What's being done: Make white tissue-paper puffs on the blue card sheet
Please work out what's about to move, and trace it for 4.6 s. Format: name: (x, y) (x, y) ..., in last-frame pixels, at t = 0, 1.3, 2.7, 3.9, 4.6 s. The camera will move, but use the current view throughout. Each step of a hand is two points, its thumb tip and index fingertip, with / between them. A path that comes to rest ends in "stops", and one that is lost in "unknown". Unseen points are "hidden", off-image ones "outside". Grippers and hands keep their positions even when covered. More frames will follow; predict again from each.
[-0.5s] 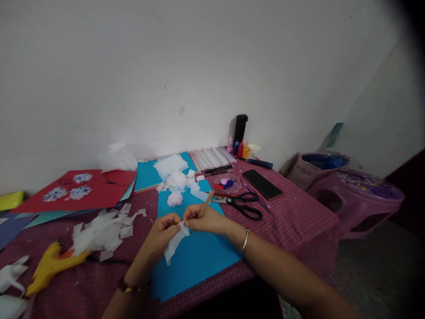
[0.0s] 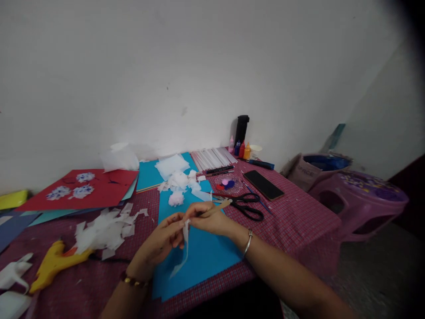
white tissue-paper strip: (185, 245) (183, 219) (179, 239) stops
thin wooden craft stick: (214, 210) (203, 201) stops
right hand: (188, 222)/(187, 223) (188, 219)/(190, 218) (196, 202)/(194, 205) (197, 197)/(191, 206) (190, 207)/(186, 211)

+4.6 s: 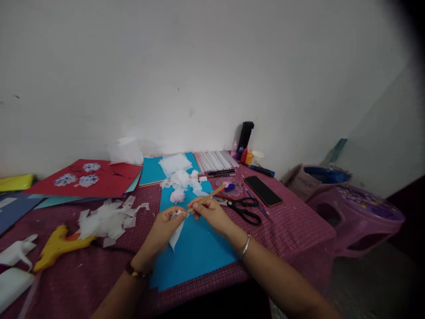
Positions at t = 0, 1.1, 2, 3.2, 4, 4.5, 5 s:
white tissue-paper strip: (177, 233) (174, 234) (175, 229) (178, 233) (188, 230) (188, 229) (181, 233)
thin wooden craft stick: (207, 198) (205, 199) (198, 194) (187, 201) (185, 209) (186, 209) (184, 200)
right hand: (193, 204)/(188, 208) (192, 206)/(189, 208) (196, 201)/(194, 209) (187, 217)/(189, 220) (189, 219)/(188, 221) (189, 219)/(187, 220) (186, 213)/(188, 213)

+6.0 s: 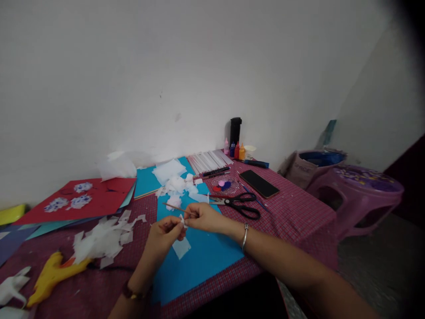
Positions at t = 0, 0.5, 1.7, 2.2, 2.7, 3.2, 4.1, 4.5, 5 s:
white tissue-paper strip: (181, 243) (187, 227) (188, 232) (188, 235) (189, 235) (188, 229) (188, 231) stops
right hand: (185, 223)/(186, 222) (189, 215)/(188, 215) (190, 223)/(187, 220) (187, 227)/(189, 229) (187, 227)/(191, 229) (189, 224)/(186, 227) stops

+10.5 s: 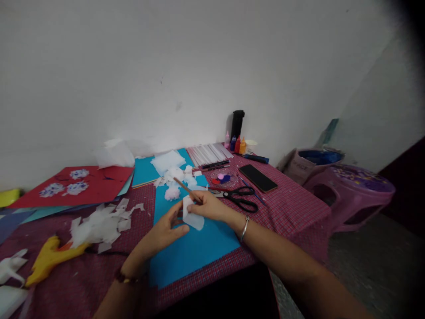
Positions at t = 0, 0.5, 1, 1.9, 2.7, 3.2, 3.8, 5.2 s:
white tissue-paper strip: (192, 215) (172, 231) (171, 231) (178, 231) (176, 226) (177, 230) (175, 230) (172, 231)
thin wooden craft stick: (187, 190) (183, 199) (186, 192) (184, 198) (182, 198) (182, 198) (179, 203) (201, 192)
left hand: (190, 227)/(191, 204) (180, 213)/(180, 214) (180, 214)/(180, 214) unknown
right hand: (189, 209)/(191, 207) (185, 214)/(188, 214) (186, 209)/(189, 209) (186, 212)/(185, 212) (184, 208)/(186, 209) (186, 212)/(187, 214) (187, 222)/(187, 220) (191, 196)/(188, 199)

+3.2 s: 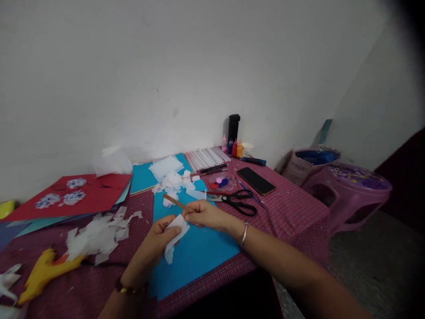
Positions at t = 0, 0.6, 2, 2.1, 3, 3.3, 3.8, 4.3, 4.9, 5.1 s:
thin wooden craft stick: (180, 205) (176, 210) (198, 197) (198, 197) (200, 198) (200, 197) (199, 199) (200, 195) (204, 193) (200, 197)
left hand: (182, 228)/(179, 230) (181, 229)/(180, 231) (179, 218)/(178, 219) (179, 218)/(178, 220) (181, 219)/(180, 221) (181, 218)/(180, 223) (181, 219)/(182, 223) (179, 216)/(179, 223) (180, 215)/(182, 218) (180, 216)/(182, 219)
right hand: (184, 219)/(185, 220) (185, 229)/(185, 227) (188, 202)/(185, 205) (187, 202)/(186, 205) (187, 204)/(183, 210) (188, 203)/(184, 207) (184, 208)/(184, 210) (186, 206)/(186, 209) (187, 203)/(187, 206) (185, 207)/(185, 211)

